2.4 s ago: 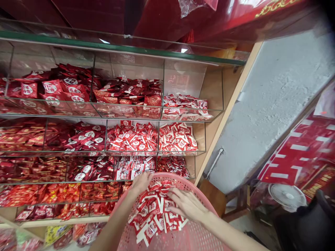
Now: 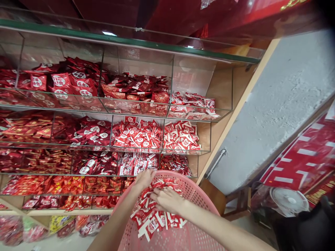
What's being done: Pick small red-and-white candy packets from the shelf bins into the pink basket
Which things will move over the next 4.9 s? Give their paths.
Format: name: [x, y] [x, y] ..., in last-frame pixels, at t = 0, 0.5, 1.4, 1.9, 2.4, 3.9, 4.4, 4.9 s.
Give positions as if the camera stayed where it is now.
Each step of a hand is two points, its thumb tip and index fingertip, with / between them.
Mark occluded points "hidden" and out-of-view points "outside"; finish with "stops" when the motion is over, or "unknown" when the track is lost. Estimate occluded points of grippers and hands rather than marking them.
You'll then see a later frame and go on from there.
small red-and-white candy packet: hidden hidden [184, 137] [175, 150] hidden hidden hidden hidden
right hand: [156, 206]/[153, 198] [162, 180]/[160, 178] [189, 144]/[184, 142] [179, 157]/[175, 150] [170, 196]/[165, 195] outside [171, 199]/[173, 199] [166, 203]/[171, 197]

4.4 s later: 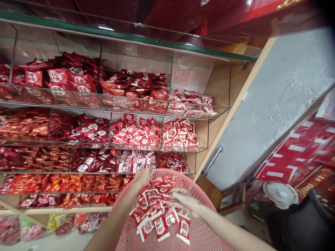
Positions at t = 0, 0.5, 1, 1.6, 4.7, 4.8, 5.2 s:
right hand: [169, 195]/[172, 195] [165, 198]/[169, 193] [169, 218]/[169, 212] [176, 216]/[168, 214] [160, 235]/[159, 235] [162, 233]/[160, 235] [174, 187]/[171, 184]

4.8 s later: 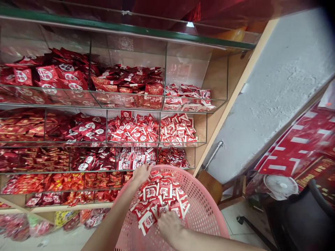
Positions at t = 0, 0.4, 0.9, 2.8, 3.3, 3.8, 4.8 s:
pink plastic basket: [169, 214] [170, 214] [170, 212] [169, 212] [168, 208] [170, 205] [170, 208]
left hand: [152, 164]/[149, 170] [153, 164]/[150, 170] [153, 164]/[149, 170] [148, 157]/[148, 169] [144, 155]/[151, 169] unknown
right hand: [163, 226]/[161, 228] [173, 182]/[170, 179] [170, 168]/[166, 166] [152, 191]/[146, 184] [143, 181]/[142, 180] [161, 164]/[156, 160] [196, 135]/[196, 138]

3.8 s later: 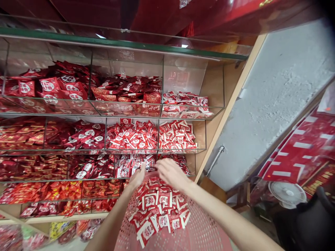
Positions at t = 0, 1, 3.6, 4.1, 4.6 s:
small red-and-white candy packet: hidden hidden hidden [188, 135] [184, 179]
right hand: [160, 172]/[155, 168] [196, 141]/[195, 144] [190, 145]/[185, 144] [191, 139]/[189, 141] [190, 178]/[191, 182]

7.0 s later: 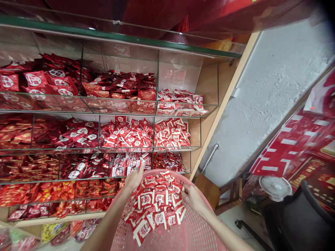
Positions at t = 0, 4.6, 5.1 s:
right hand: [185, 193]/[184, 196] [162, 178]/[160, 180] [160, 185]/[156, 186]

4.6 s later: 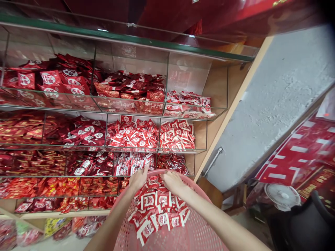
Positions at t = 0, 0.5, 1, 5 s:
right hand: [166, 180]/[164, 181] [164, 187]/[160, 187] [180, 141]/[179, 140] [176, 148]/[175, 145]

